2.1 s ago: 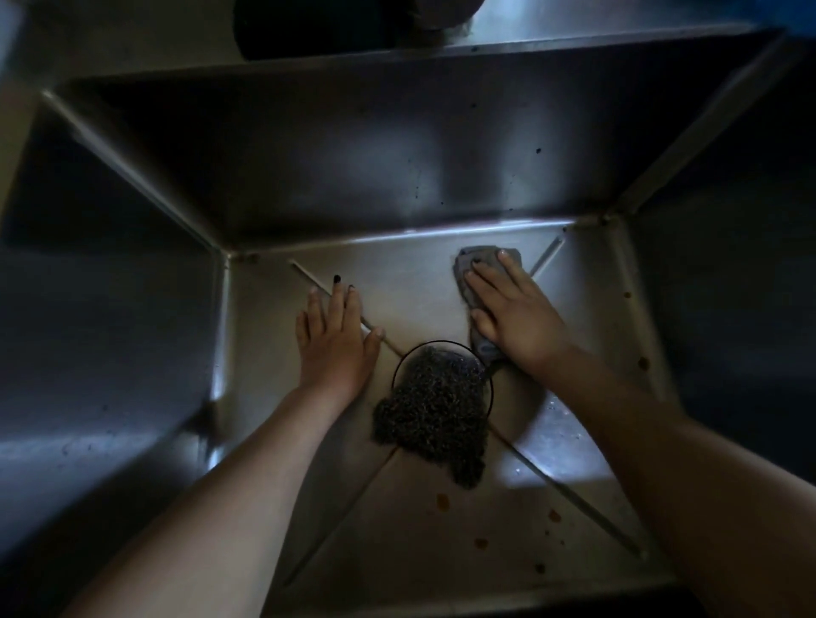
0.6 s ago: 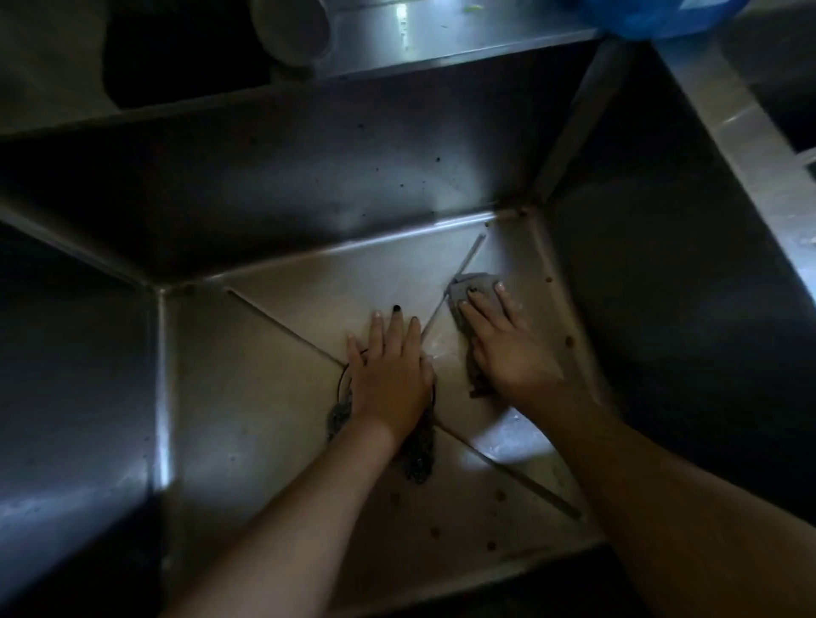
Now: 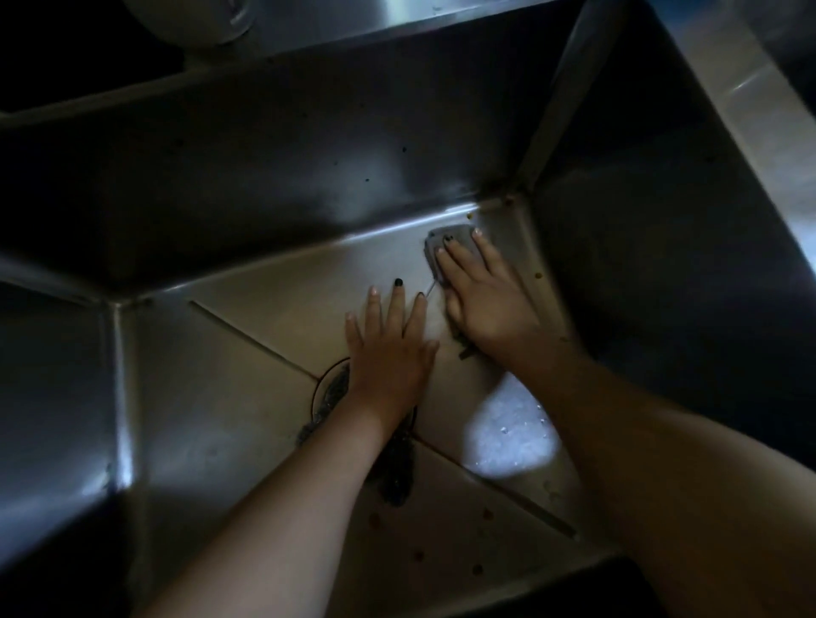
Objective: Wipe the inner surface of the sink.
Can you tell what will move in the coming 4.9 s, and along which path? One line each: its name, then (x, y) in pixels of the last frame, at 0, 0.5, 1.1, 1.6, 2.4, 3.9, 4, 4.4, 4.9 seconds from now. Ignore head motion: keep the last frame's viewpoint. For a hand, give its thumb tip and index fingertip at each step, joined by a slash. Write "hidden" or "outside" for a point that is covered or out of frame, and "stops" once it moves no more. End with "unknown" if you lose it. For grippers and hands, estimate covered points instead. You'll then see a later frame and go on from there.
grey cleaning cloth: (456, 270) (498, 251) (470, 298) (513, 293) (466, 366) hidden (515, 321) (536, 379) (565, 492)
left hand: (433, 337)/(419, 288) (434, 338)/(418, 289) (433, 336)/(418, 288) (432, 338)/(418, 290) (424, 388)/(415, 340) (425, 387)/(416, 338) (425, 387)/(416, 338) (426, 398)/(424, 345) (453, 435)/(478, 390)
right hand: (448, 295)/(446, 270) (486, 278)/(486, 240) (460, 326)/(458, 290) (501, 317)/(501, 283) (446, 406)/(446, 356) unknown

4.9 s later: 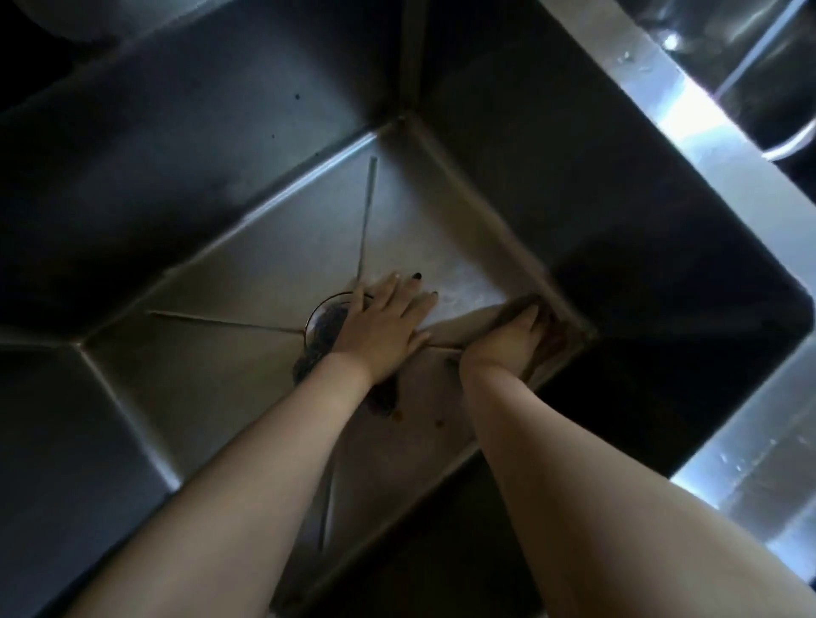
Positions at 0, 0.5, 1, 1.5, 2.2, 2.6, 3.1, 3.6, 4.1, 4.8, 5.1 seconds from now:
grey cleaning cloth: (525, 331) (527, 325) (486, 364) (537, 325) (496, 345) (516, 340) (469, 364) (424, 360) (402, 389) (392, 485) (383, 480)
left hand: (430, 326)/(435, 286) (418, 334)/(423, 300) (417, 332)/(422, 300) (419, 332)/(423, 298) (416, 333)/(422, 300) (416, 331)/(423, 299) (417, 324)/(425, 289) (290, 312)/(277, 272) (192, 508)/(159, 461) outside outside
right hand: (507, 328)/(542, 303) (520, 314)/(555, 300) (467, 358)/(507, 344) (520, 313)/(540, 314) (486, 339)/(521, 324) (500, 334)/(536, 323) (463, 372)/(480, 348) (413, 338)/(429, 305) (377, 384)/(368, 330) (408, 484)/(361, 483) (426, 483)/(398, 484)

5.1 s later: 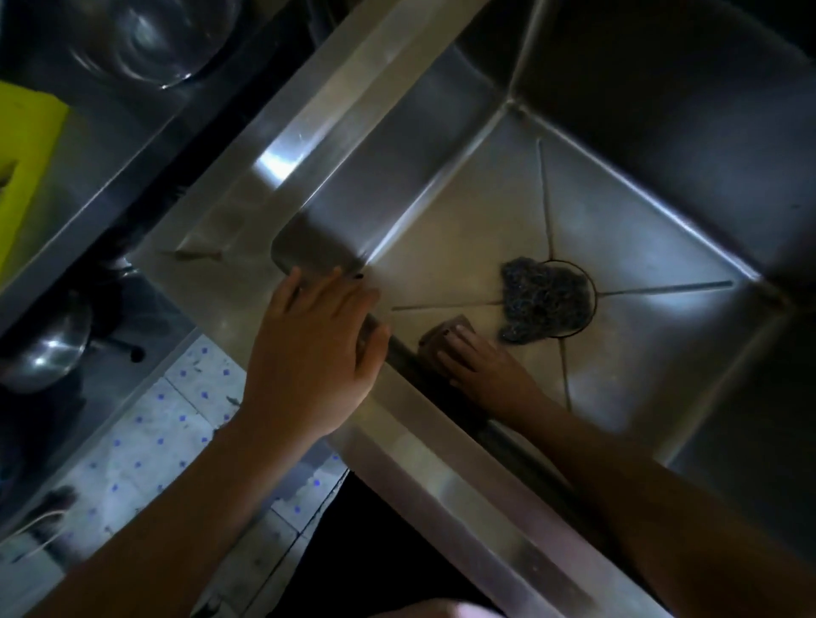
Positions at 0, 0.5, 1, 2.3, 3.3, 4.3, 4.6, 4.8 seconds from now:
grey cleaning cloth: (449, 347) (424, 305) (494, 340) (413, 314) (474, 310) (439, 300) (444, 296) (459, 317)
right hand: (456, 382)/(445, 359) (425, 332)/(413, 305) (494, 358)/(485, 334) (416, 340)/(405, 316) (472, 329)/(467, 303) (438, 327)/(432, 304) (441, 331)/(443, 303) (471, 368)/(456, 330)

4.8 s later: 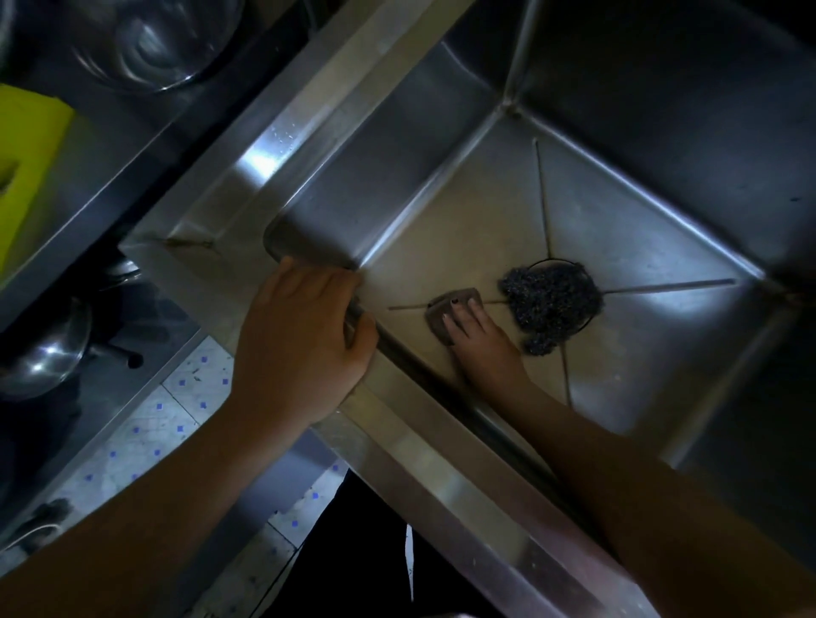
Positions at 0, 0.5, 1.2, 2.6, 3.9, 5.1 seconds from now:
grey cleaning cloth: (456, 319) (501, 379) (539, 233) outside (540, 76) (537, 96)
left hand: (363, 309)/(356, 299) (376, 323)/(375, 285) (455, 70)/(470, 20) outside outside outside
right hand: (469, 370)/(454, 332) (498, 368)/(490, 335) (553, 202)/(566, 186) outside (551, 58)/(563, 80) (542, 91)/(570, 101)

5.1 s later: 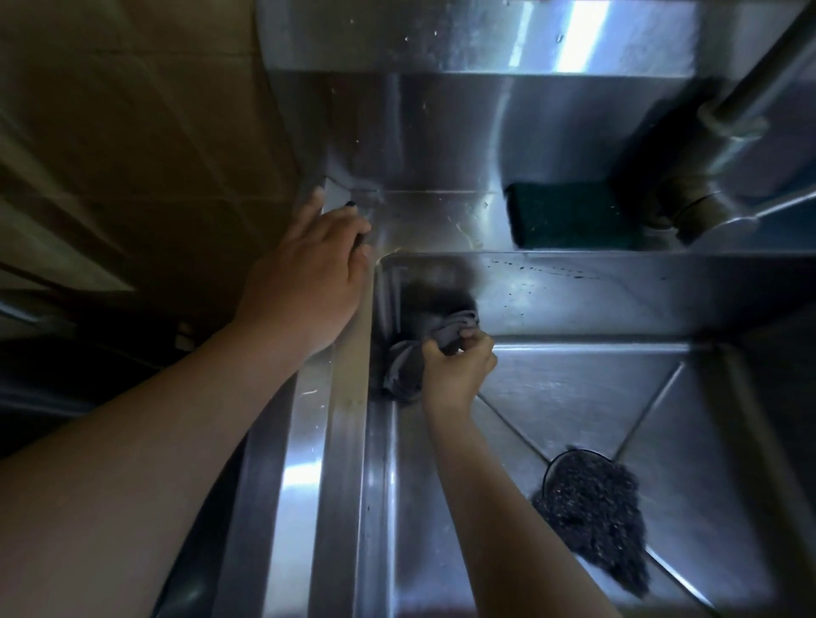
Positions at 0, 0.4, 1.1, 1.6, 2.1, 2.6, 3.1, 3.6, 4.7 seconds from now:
grey cleaning cloth: (427, 347) (461, 350) (512, 283) (503, 294) (490, 337) (521, 290) (516, 322) (537, 337) (622, 335)
left hand: (367, 237)/(370, 217) (373, 242)/(364, 235) (450, 259)/(433, 279) (448, 268)/(437, 291) (451, 273)/(421, 288) (459, 274)/(449, 295) (463, 274)/(445, 295) (465, 274)/(457, 299) (541, 307)/(501, 305)
right hand: (429, 341)/(458, 333) (458, 334)/(495, 327) (492, 271)/(538, 267) (484, 277)/(528, 290) (486, 322)/(521, 329) (529, 270)/(575, 280) (510, 305)/(552, 309) (541, 321)/(582, 319) (616, 312)/(666, 302)

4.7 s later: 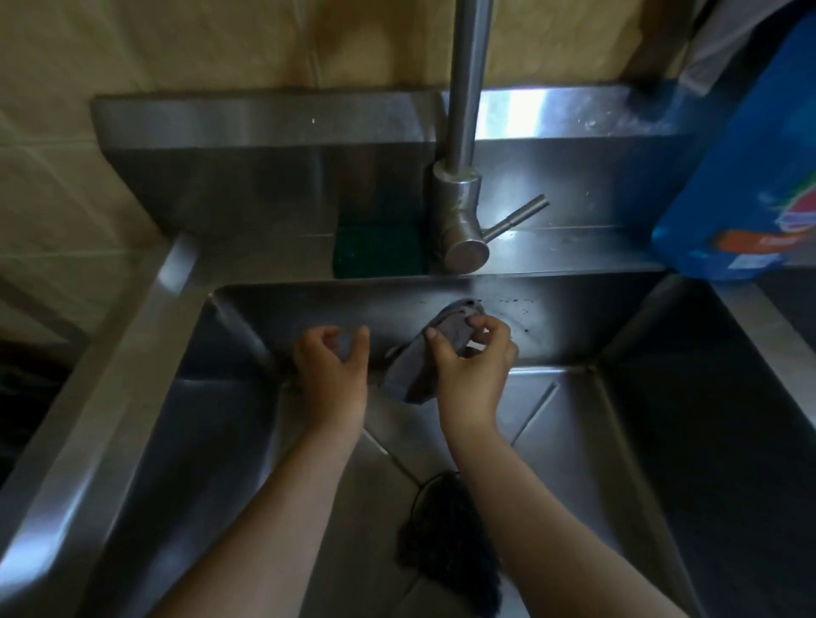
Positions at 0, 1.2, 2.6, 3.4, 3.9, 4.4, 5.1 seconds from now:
grey cleaning cloth: (433, 348) (445, 351) (468, 374) (537, 320) (532, 299) (513, 357) (547, 305)
left hand: (363, 327)/(337, 328) (394, 305)/(364, 313) (399, 309)/(374, 320) (451, 308)/(429, 318) (475, 297)/(458, 312) (472, 297)/(452, 312) (478, 296)/(459, 312)
right hand: (428, 328)/(466, 317) (434, 341)/(468, 341) (471, 352)/(502, 349) (532, 306)/(579, 301) (512, 292)/(557, 286) (505, 345)/(539, 342) (569, 282)/(598, 283)

